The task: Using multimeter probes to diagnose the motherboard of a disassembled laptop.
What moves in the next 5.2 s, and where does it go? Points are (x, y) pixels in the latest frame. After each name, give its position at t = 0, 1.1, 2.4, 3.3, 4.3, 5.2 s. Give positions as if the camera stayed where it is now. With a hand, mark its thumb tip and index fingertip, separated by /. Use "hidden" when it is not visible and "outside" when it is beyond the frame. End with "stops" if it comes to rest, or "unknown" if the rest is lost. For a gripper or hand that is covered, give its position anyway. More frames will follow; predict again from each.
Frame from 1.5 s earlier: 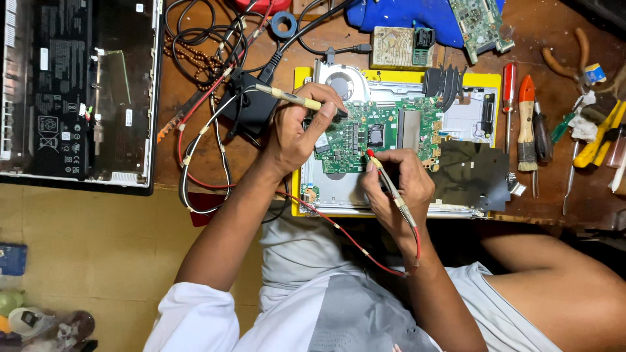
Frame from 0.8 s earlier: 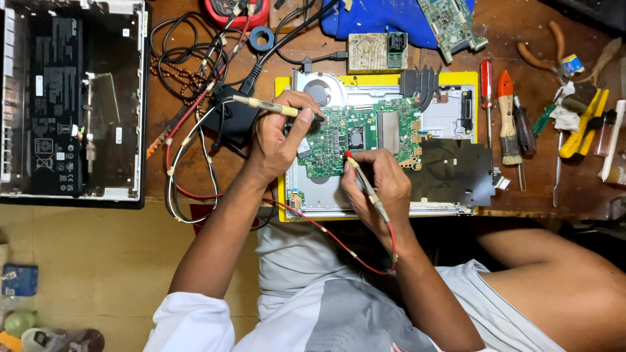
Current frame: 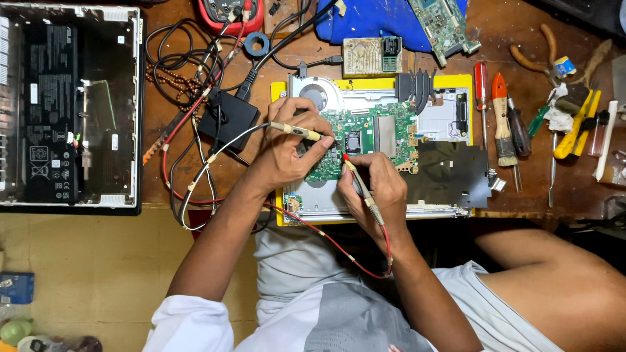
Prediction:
red multimeter probe: (362, 186) (360, 187) (359, 181) (359, 180) (362, 181) (333, 162)
black multimeter probe with yellowish tape: (304, 133) (302, 136) (299, 129) (297, 130) (248, 120) (262, 120)
left hand: (331, 138)/(330, 140) (328, 141)/(328, 141) (325, 133)/(322, 138) (323, 134)/(323, 137) (276, 113)/(280, 120) (286, 119)/(285, 127)
right hand: (348, 166)/(353, 164) (344, 168)/(349, 165) (343, 163)/(348, 159) (341, 160)/(346, 159) (342, 161)/(347, 154) (317, 147)/(317, 143)

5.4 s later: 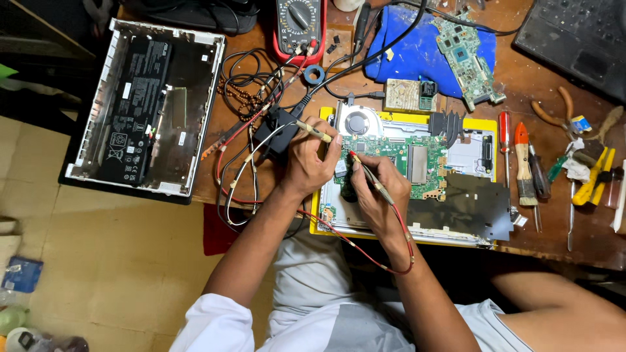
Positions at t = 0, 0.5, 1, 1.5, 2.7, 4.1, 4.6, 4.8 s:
red multimeter probe: (372, 178) (371, 179) (375, 178) (375, 178) (365, 173) (406, 190) (388, 217) (384, 218)
black multimeter probe with yellowish tape: (318, 134) (318, 133) (320, 136) (323, 136) (316, 133) (307, 140) (308, 196) (305, 193)
left hand: (337, 137)/(336, 144) (338, 137)/(336, 144) (342, 138)/(340, 144) (344, 137)/(341, 144) (333, 130)/(335, 138) (334, 132)/(341, 134) (331, 185)/(331, 176) (332, 185)/(334, 183)
right hand: (360, 164)/(360, 160) (360, 163)/(360, 160) (363, 162)/(364, 160) (362, 164)/(364, 163) (352, 163)/(352, 154) (390, 176)/(388, 166) (370, 206)/(372, 198) (367, 207)/(370, 202)

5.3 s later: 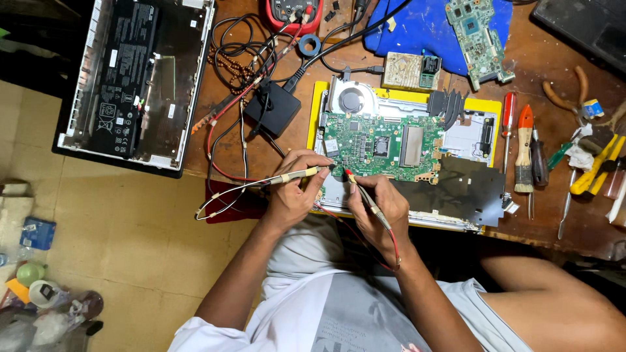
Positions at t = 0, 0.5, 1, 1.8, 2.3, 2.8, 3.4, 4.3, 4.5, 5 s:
green laptop motherboard: (382, 147) (382, 147) (382, 147) (382, 147) (386, 149) (424, 113) (454, 106) (446, 106) (445, 106) (424, 111)
red multimeter probe: (368, 198) (367, 198) (367, 200) (391, 200) (452, 174) (523, 165) (553, 192) (542, 163) (541, 163) (497, 149)
black multimeter probe with yellowish tape: (300, 174) (301, 174) (301, 174) (297, 169) (303, 153) (303, 132) (321, 110) (314, 130) (313, 129) (333, 156)
left hand: (326, 166)/(327, 165) (330, 167)/(329, 165) (329, 167)/(328, 166) (323, 165)/(326, 161) (320, 139)/(318, 132) (327, 117)/(319, 97) (365, 92)/(335, 64) (363, 104)/(336, 82) (363, 104)/(336, 82) (378, 132)/(350, 104)
right hand: (356, 187)/(358, 183) (354, 185)/(357, 183) (354, 185)/(357, 183) (374, 185)/(374, 175) (426, 156)/(448, 142) (467, 145)/(515, 133) (483, 167)/(554, 162) (530, 141)/(544, 127) (532, 140)/(539, 126) (470, 134)/(493, 115)

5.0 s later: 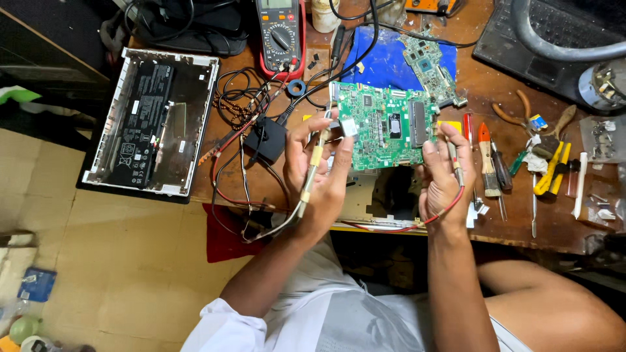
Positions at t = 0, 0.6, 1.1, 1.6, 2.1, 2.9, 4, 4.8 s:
green laptop motherboard: (386, 126) (383, 135) (394, 136) (384, 147) (382, 149) (382, 149) (379, 151) (372, 144)
red multimeter probe: (453, 154) (435, 158) (456, 173) (455, 180) (453, 184) (454, 186) (458, 188) (463, 183)
black multimeter probe with yellowish tape: (315, 161) (324, 176) (314, 176) (311, 176) (310, 176) (306, 177) (302, 179) (292, 168)
left hand: (348, 140)/(324, 120) (353, 158)/(336, 145) (331, 154)/(320, 149) (340, 149)/(306, 142) (337, 150)/(307, 144) (327, 167)/(304, 145) (324, 167)/(302, 144) (318, 160)/(294, 139)
right hand: (429, 144)/(446, 128) (412, 151)/(428, 132) (423, 152)/(456, 147) (415, 166)/(445, 160) (411, 170)/(444, 163) (415, 173)/(448, 166) (433, 170)/(448, 163) (439, 169)/(449, 158)

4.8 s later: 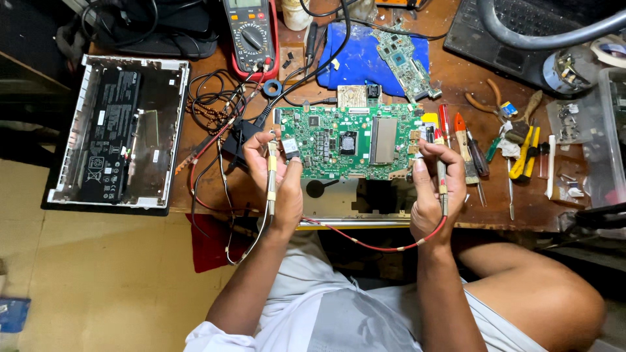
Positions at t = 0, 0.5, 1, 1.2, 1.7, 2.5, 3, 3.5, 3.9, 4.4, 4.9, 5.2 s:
red multimeter probe: (441, 174) (442, 175) (442, 174) (442, 174) (441, 173) (440, 171) (438, 171) (438, 171) (437, 171) (436, 171) (451, 166) (453, 174)
black multimeter probe with yellowish tape: (272, 171) (268, 170) (268, 169) (268, 169) (267, 168) (267, 167) (267, 172) (268, 172) (268, 174) (268, 174) (262, 185) (258, 178)
left hand: (298, 161)/(272, 141) (293, 159)/(268, 135) (293, 156)/(269, 133) (293, 155)/(269, 134) (293, 154)/(268, 133) (293, 154)/(269, 134) (294, 155)/(270, 138) (295, 156)/(271, 138) (294, 157)/(271, 139) (295, 156)/(271, 139) (276, 150)/(273, 148) (279, 155)/(265, 151)
right hand: (418, 161)/(426, 150) (416, 161)/(426, 146) (417, 160)/(428, 146) (416, 160)/(428, 146) (415, 160)/(427, 147) (411, 162)/(426, 147) (410, 162)/(424, 149) (410, 162)/(425, 149) (408, 164)/(423, 151) (407, 164)/(421, 149) (441, 161)/(443, 152) (440, 164)/(446, 157)

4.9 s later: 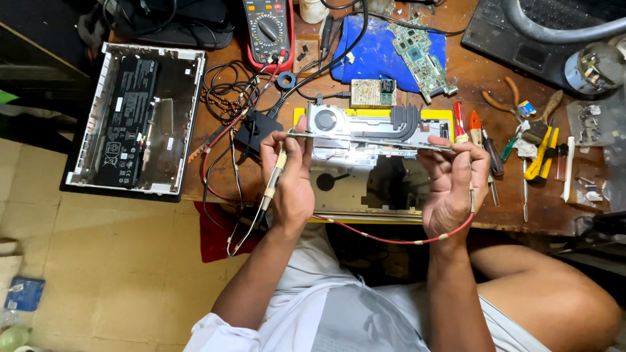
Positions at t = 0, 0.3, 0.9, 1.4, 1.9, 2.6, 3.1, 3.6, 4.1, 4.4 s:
left hand: (290, 139)/(287, 137) (293, 144)/(279, 140) (303, 154)/(280, 146) (302, 150)/(280, 142) (302, 147)/(280, 140) (299, 147)/(279, 141) (298, 148)/(278, 141) stops
right hand: (457, 156)/(458, 147) (455, 159)/(462, 152) (436, 158)/(463, 151) (434, 159)/(461, 152) (434, 158)/(460, 148) (437, 156)/(457, 147) (429, 168)/(459, 148) stops

